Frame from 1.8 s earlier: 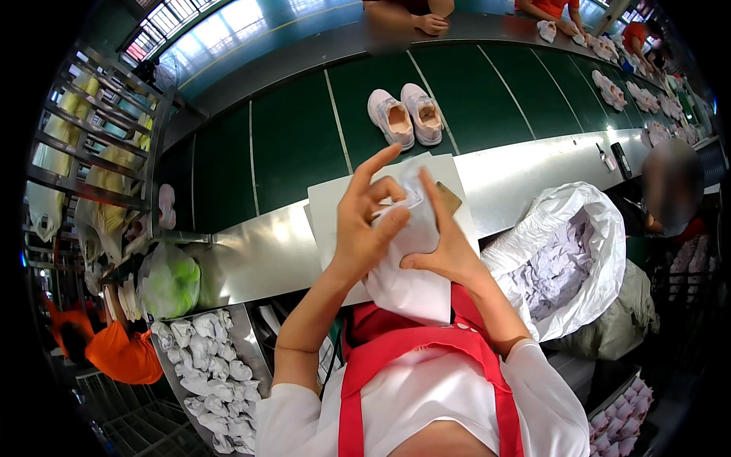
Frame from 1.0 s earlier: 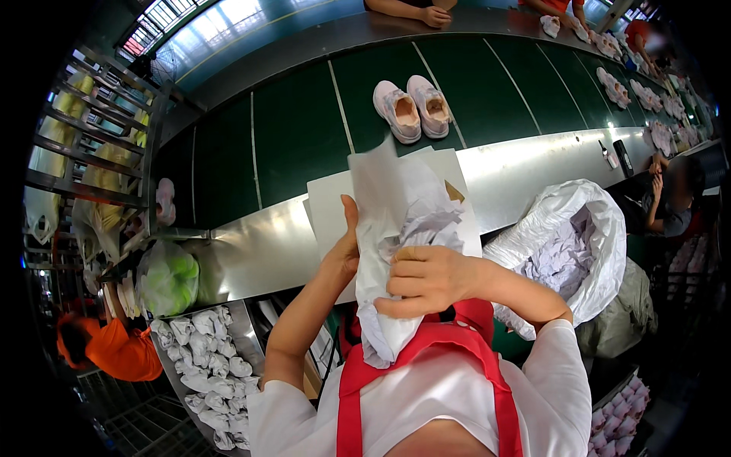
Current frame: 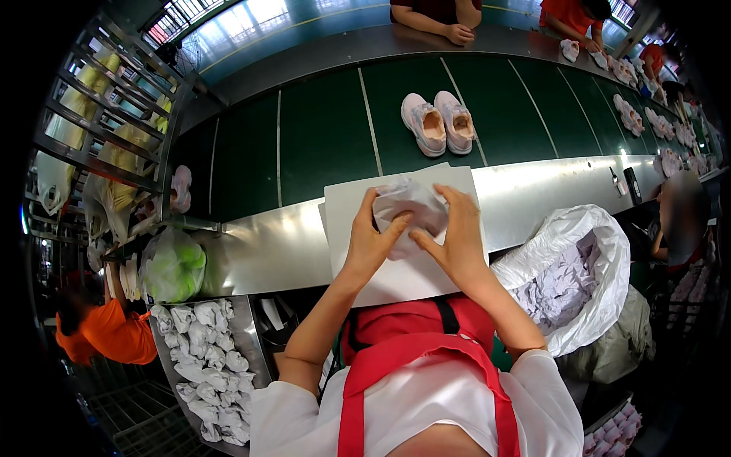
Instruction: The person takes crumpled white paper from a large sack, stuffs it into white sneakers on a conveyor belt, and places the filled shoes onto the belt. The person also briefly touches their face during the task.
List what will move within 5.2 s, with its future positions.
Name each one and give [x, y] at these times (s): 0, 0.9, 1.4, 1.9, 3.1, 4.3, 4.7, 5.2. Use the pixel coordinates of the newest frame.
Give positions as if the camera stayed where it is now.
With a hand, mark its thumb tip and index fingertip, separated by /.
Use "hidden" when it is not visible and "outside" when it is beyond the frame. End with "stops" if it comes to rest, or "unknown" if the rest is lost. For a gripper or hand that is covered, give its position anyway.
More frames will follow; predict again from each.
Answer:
pale pink-white sneaker: [455, 122] [455, 122] [459, 107] [461, 109] [488, 118] stops
pale pink-white sneaker: hidden hidden hidden hidden [182, 197] [262, 129] [315, 130] [315, 130]
pale pink-white sneaker: hidden hidden hidden hidden [192, 179] [295, 134] [346, 126] [352, 128]
small brown block: [462, 210] [462, 210] [462, 210] [462, 210] [462, 210] [462, 210] [456, 207] [446, 216]
white paper sheet: [410, 211] [447, 159] [442, 126] hidden hidden hidden hidden hidden
left hand: [411, 218]/[398, 195] [417, 120]/[426, 128] [441, 124]/[443, 122] [450, 125]/[449, 116] [202, 189]/[185, 187] [290, 150]/[278, 143] [370, 147]/[361, 137] [425, 233]/[437, 217]
right hand: [409, 241]/[436, 193] [448, 184]/[464, 166] [438, 137]/[444, 121] [460, 125]/[464, 114] [407, 242]/[395, 222] [404, 240]/[394, 224] [453, 216]/[464, 194] [445, 222]/[447, 214]

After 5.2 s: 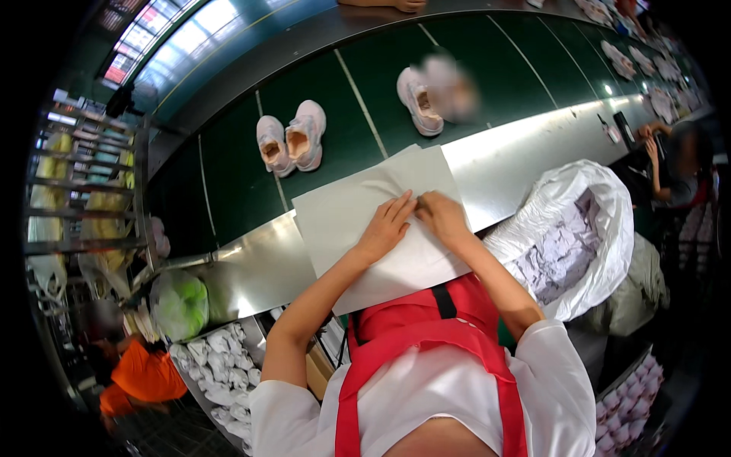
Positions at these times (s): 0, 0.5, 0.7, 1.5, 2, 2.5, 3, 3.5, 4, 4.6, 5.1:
small brown block: [420, 207] [428, 186] [437, 193] stops
white paper sheet: [377, 234] [376, 254] [387, 257] [411, 247] [400, 254] [397, 261] [437, 264] [426, 292] [423, 293] [382, 276] [348, 268]
crumpled white paper: hidden hidden hidden [527, 246] [487, 237] [509, 225] [489, 229] [495, 252] [481, 273] [396, 232] hidden
crumpled white paper: hidden hidden hidden hidden hidden hidden hidden [567, 264] [576, 238] [455, 214] [433, 179]
left hand: [404, 225]/[412, 208] [392, 236]/[394, 235] [400, 239]/[398, 238] [490, 267]/[495, 249] [466, 241]/[444, 246] [451, 257]/[446, 252] [479, 254]/[483, 241] [494, 296]/[493, 276] [480, 308]/[497, 287] [369, 232]/[365, 242] [331, 239]/[328, 251]
right hand: [421, 211]/[422, 203] [426, 188]/[434, 175] [517, 225]/[518, 222] [542, 252]/[533, 239] [514, 246]/[528, 225] [531, 239]/[525, 235] [517, 262]/[507, 251] [565, 270]/[567, 275] [582, 255]/[577, 249] [477, 216]/[475, 203] [439, 180]/[435, 186]

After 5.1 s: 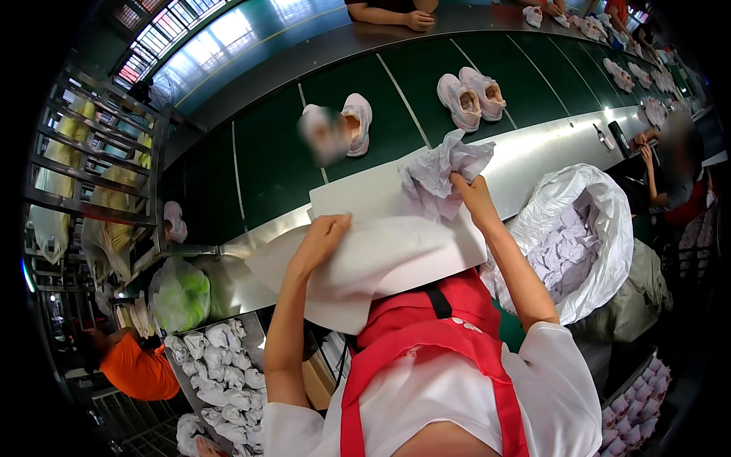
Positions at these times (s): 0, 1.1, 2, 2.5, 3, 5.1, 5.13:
pale pink-white sneaker: [355, 123] [355, 123] [355, 123] [355, 123] [355, 123] [393, 116] [393, 116]
white paper sheet: [360, 260] [392, 260] [428, 200] [415, 209] [378, 196] hidden hidden
left hand: [349, 221]/[345, 235] [385, 221]/[328, 181] [390, 241]/[379, 218] [407, 209]/[413, 198] [384, 190]/[354, 176] [396, 112]/[394, 101] [396, 112]/[393, 99]
right hand: [451, 171]/[447, 179] [388, 250]/[388, 223] [425, 211]/[423, 197] [413, 219]/[420, 178] [387, 233]/[396, 171] [396, 109]/[399, 104] [396, 112]/[399, 103]

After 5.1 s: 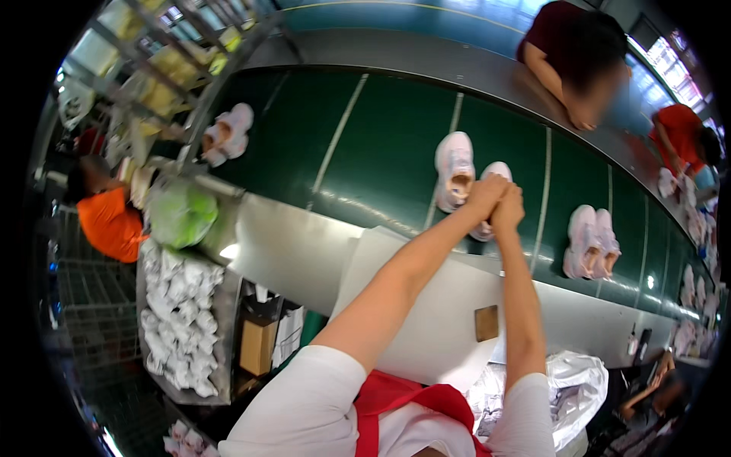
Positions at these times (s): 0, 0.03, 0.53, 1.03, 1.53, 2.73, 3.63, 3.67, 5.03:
pale pink-white sneaker: [492, 194] [492, 195] [518, 210] stops
pale pink-white sneaker: [219, 139] [219, 139] [217, 140] [223, 132] [292, 119] [407, 181] stops
pale pink-white sneaker: [238, 128] [238, 128] [236, 124] [243, 131] [318, 130] [443, 188] stops
small brown block: [487, 323] [487, 323] [487, 323] [487, 323] [487, 323] [467, 328] [482, 328] stops
white paper sheet: [423, 314] [423, 314] [423, 314] [423, 314] [423, 314] [401, 296] [398, 350] [398, 352] [422, 380]
crumpled white paper: hidden hidden hidden hidden hidden hidden [526, 396] [527, 397] [498, 397]
left hand: [498, 197]/[506, 185] [499, 198]/[506, 184] [249, 136]/[237, 129] [235, 130]/[220, 139] [301, 132]/[295, 121] [438, 314]/[447, 315] [449, 375]/[448, 375] [450, 376]/[450, 377] [475, 397]/[483, 401]
right hand: [500, 193]/[506, 190] [498, 196]/[508, 190] [419, 317]/[421, 292] [416, 324]/[418, 302] [408, 318]/[410, 296] [464, 332]/[474, 325] [516, 401]/[526, 401] [517, 402]/[526, 403] [515, 396]/[516, 398]

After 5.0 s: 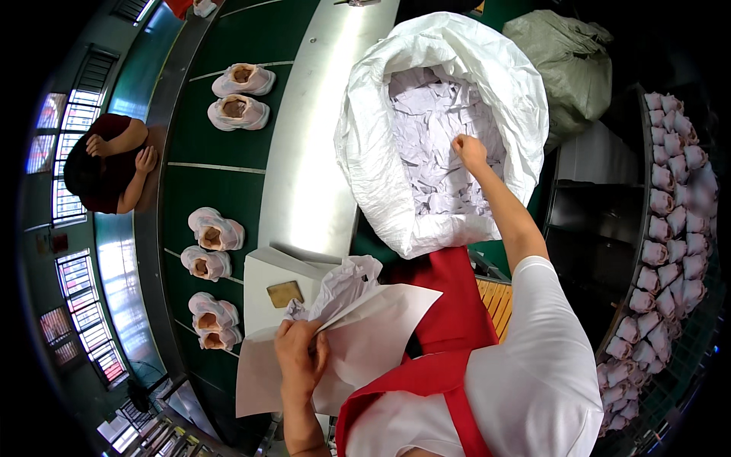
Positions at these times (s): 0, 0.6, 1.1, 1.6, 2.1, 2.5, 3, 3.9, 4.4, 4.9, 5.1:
pale pink-white sneaker: [214, 311] [214, 311] [214, 311] [214, 311] [214, 311] [214, 311] [214, 311] [214, 311] [214, 311] [213, 282] [216, 279]
white paper sheet: [343, 348] [340, 354] [340, 360] [321, 396] [315, 411] [289, 375] [299, 400] [264, 375] [233, 327] [215, 279] hidden
crumpled white paper: [340, 288] [337, 301] [338, 317] [274, 382] hidden hidden hidden hidden hidden hidden hidden
crumpled white paper: [451, 139] [450, 137] [452, 140] [282, 378] hidden hidden hidden hidden hidden hidden hidden
left hand: [322, 333]/[321, 329] [318, 345]/[305, 323] [338, 350]/[328, 340] [304, 388]/[285, 390] [251, 435]/[230, 410] [316, 398]/[269, 373] [261, 385]/[267, 368] [232, 382]/[234, 373] [203, 338]/[214, 334] [208, 277]/[207, 272] [208, 277]/[208, 272]
right hand: [453, 144]/[457, 141] [465, 154]/[465, 154] [465, 147]/[473, 149] [284, 378]/[264, 360] [317, 407]/[278, 376] [272, 374]/[253, 347] [332, 424]/[302, 430] [277, 404]/[250, 373] [247, 343]/[238, 325] [223, 290]/[216, 279] [226, 285]/[225, 277]

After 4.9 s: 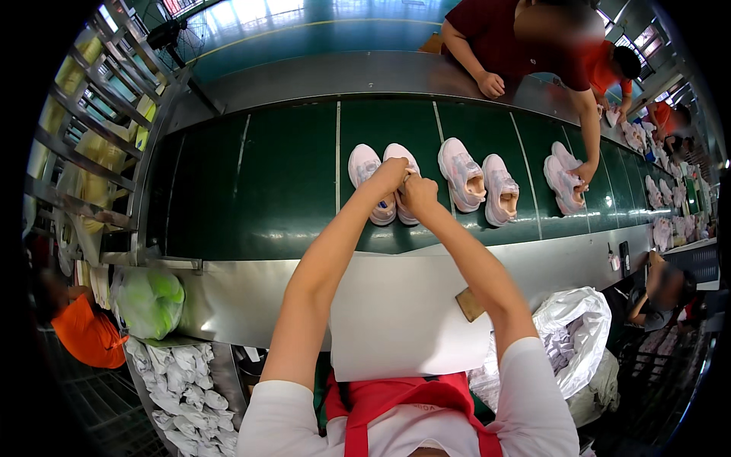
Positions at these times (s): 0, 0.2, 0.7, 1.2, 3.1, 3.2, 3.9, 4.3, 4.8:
pale pink-white sneaker: [402, 178] [405, 182] [408, 184] [423, 177] stops
white paper sheet: [405, 318] [405, 318] [405, 318] [397, 310] [419, 393] [424, 397] [394, 334] [411, 342] [402, 353]
crumpled white paper: hidden hidden hidden hidden [538, 354] [541, 356] [500, 392] [499, 369] [484, 353]
left hand: [406, 171]/[406, 167] [411, 174]/[411, 170] [415, 172]/[415, 166] [443, 321]/[445, 318] [486, 394]/[487, 393] [491, 397]/[493, 396] [474, 387]/[482, 389] [484, 381]/[493, 381] [472, 365]/[483, 346]
right hand: [401, 196]/[413, 186] [403, 197]/[411, 194] [417, 181]/[424, 170] [469, 303]/[479, 291] [538, 370]/[543, 369] [538, 371]/[543, 366] [496, 399]/[528, 374] [490, 379]/[495, 368] [515, 326]/[518, 331]

